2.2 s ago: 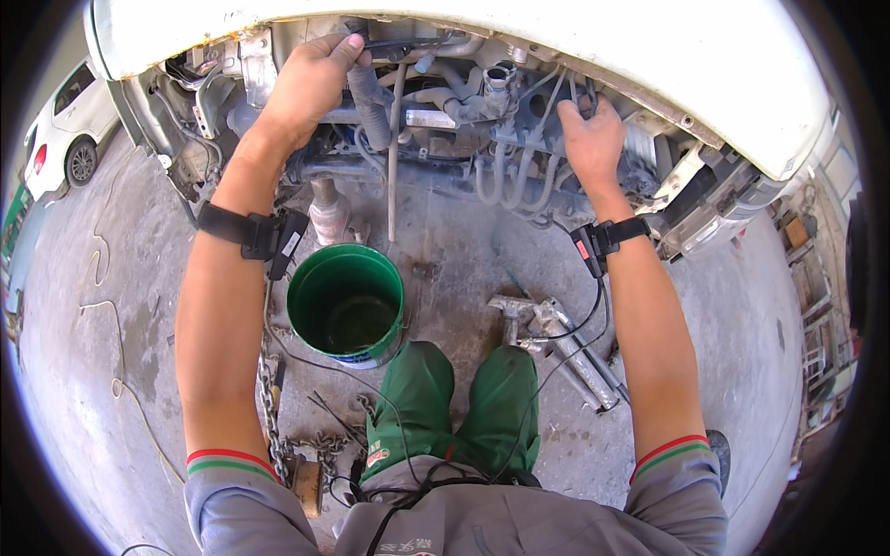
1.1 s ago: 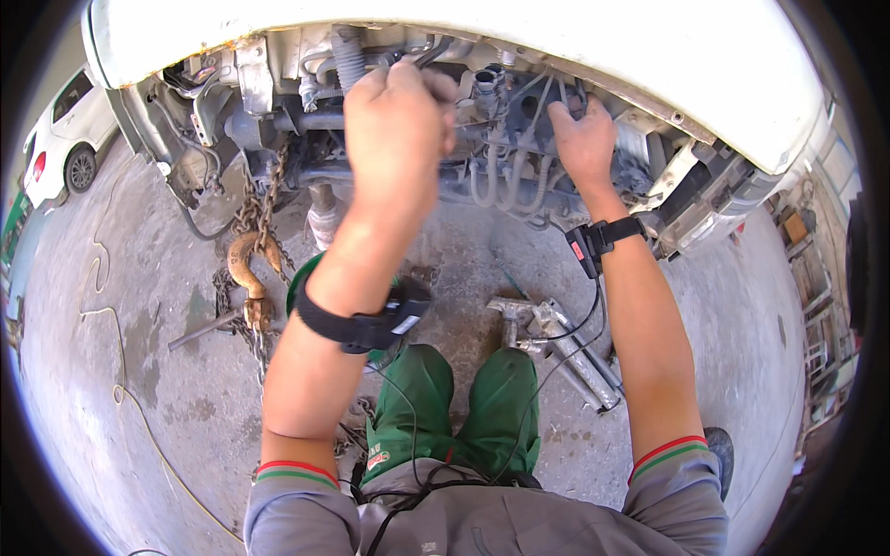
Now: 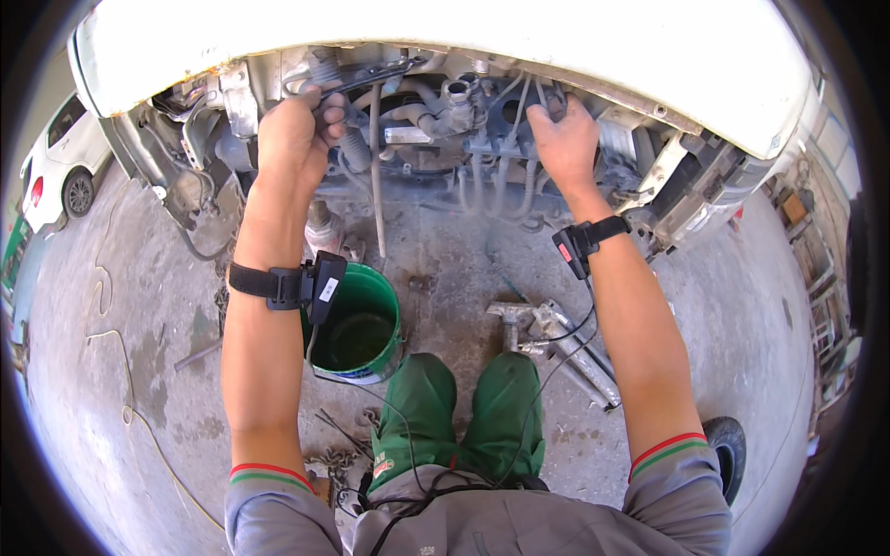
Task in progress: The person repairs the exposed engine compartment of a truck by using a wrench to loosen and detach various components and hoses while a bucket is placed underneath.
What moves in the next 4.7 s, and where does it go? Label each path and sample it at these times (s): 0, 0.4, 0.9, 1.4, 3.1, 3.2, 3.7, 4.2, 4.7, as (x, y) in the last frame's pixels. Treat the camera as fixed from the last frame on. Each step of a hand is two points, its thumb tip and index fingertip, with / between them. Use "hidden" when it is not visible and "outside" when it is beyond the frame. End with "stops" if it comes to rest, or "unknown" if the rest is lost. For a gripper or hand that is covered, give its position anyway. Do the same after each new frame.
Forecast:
black ratchet wrench: (364, 78) (428, 99) (433, 93) (437, 86) (422, 93) (420, 95) (439, 88) (451, 84) (386, 83)
left hand: (316, 92)/(327, 92) (424, 114)/(449, 115) (443, 107)/(469, 120) (457, 94)/(466, 109) (411, 110)/(429, 133) (419, 108)/(440, 135) (449, 94)/(484, 134) (468, 85)/(499, 126) (366, 93)/(372, 107)

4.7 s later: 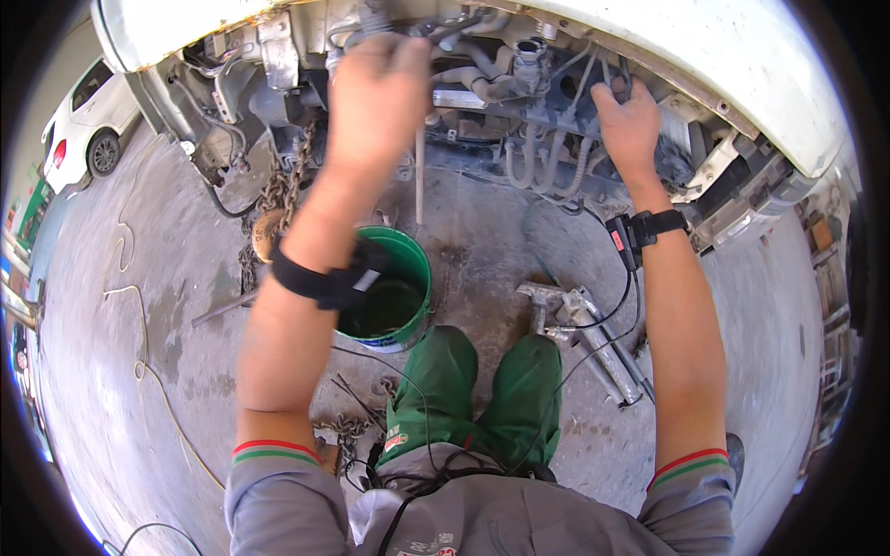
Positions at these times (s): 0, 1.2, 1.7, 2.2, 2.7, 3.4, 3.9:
black ratchet wrench: (434, 36) (461, 45) (466, 53) (490, 51) (505, 42) (406, 20) (411, 28)
left hand: (411, 44)/(416, 61) (449, 56)/(469, 78) (474, 74)/(502, 101) (502, 64)/(524, 82) (532, 53)/(546, 80) (358, 21)/(372, 40) (367, 36)/(374, 60)

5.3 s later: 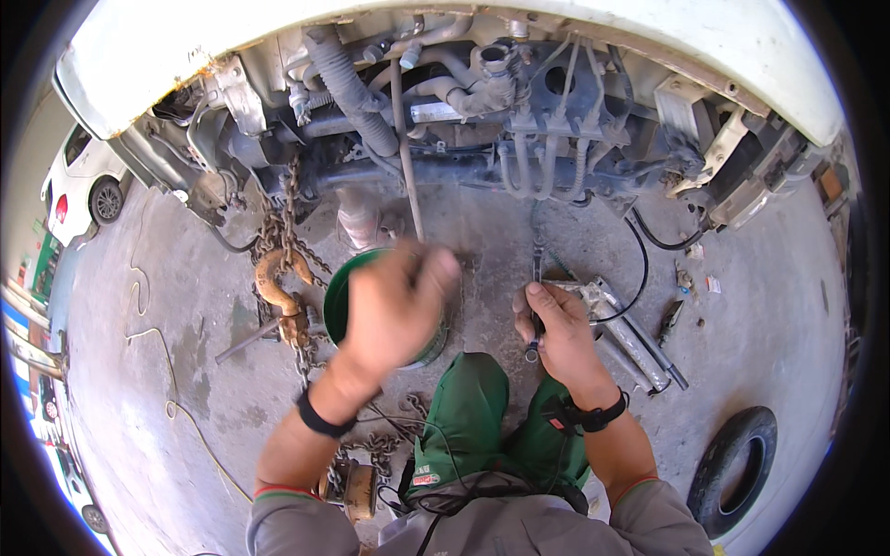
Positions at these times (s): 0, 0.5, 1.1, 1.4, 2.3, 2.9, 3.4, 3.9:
black ratchet wrench: (537, 295) (531, 341) (561, 348) (582, 352) (467, 224) (434, 179) (434, 56) (466, 55)
left hand: (450, 261)/(436, 257) (445, 37)/(429, 49) (467, 101)/(455, 108) (514, 270)/(501, 257) outside outside outside outside
right hand: (532, 286)/(515, 312) (523, 332)/(512, 354) (559, 342)/(545, 359) (578, 343)/(565, 353) (473, 210)/(445, 207) (454, 142)/(417, 175) (460, 59)/(411, 71) (497, 49)/(435, 52)

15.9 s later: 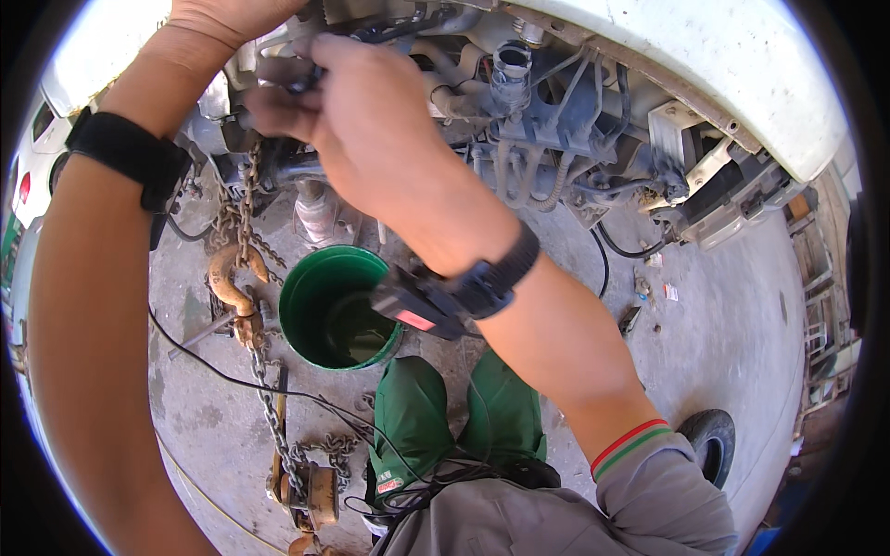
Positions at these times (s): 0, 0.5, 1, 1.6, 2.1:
black ratchet wrench: (369, 35) (458, 42) (444, 46) (373, 33) (387, 67)
right hand: (315, 43)/(293, 44) (479, 63)/(467, 60) (460, 47)/(419, 66) (342, 28)/(318, 46) (398, 37)/(366, 54)

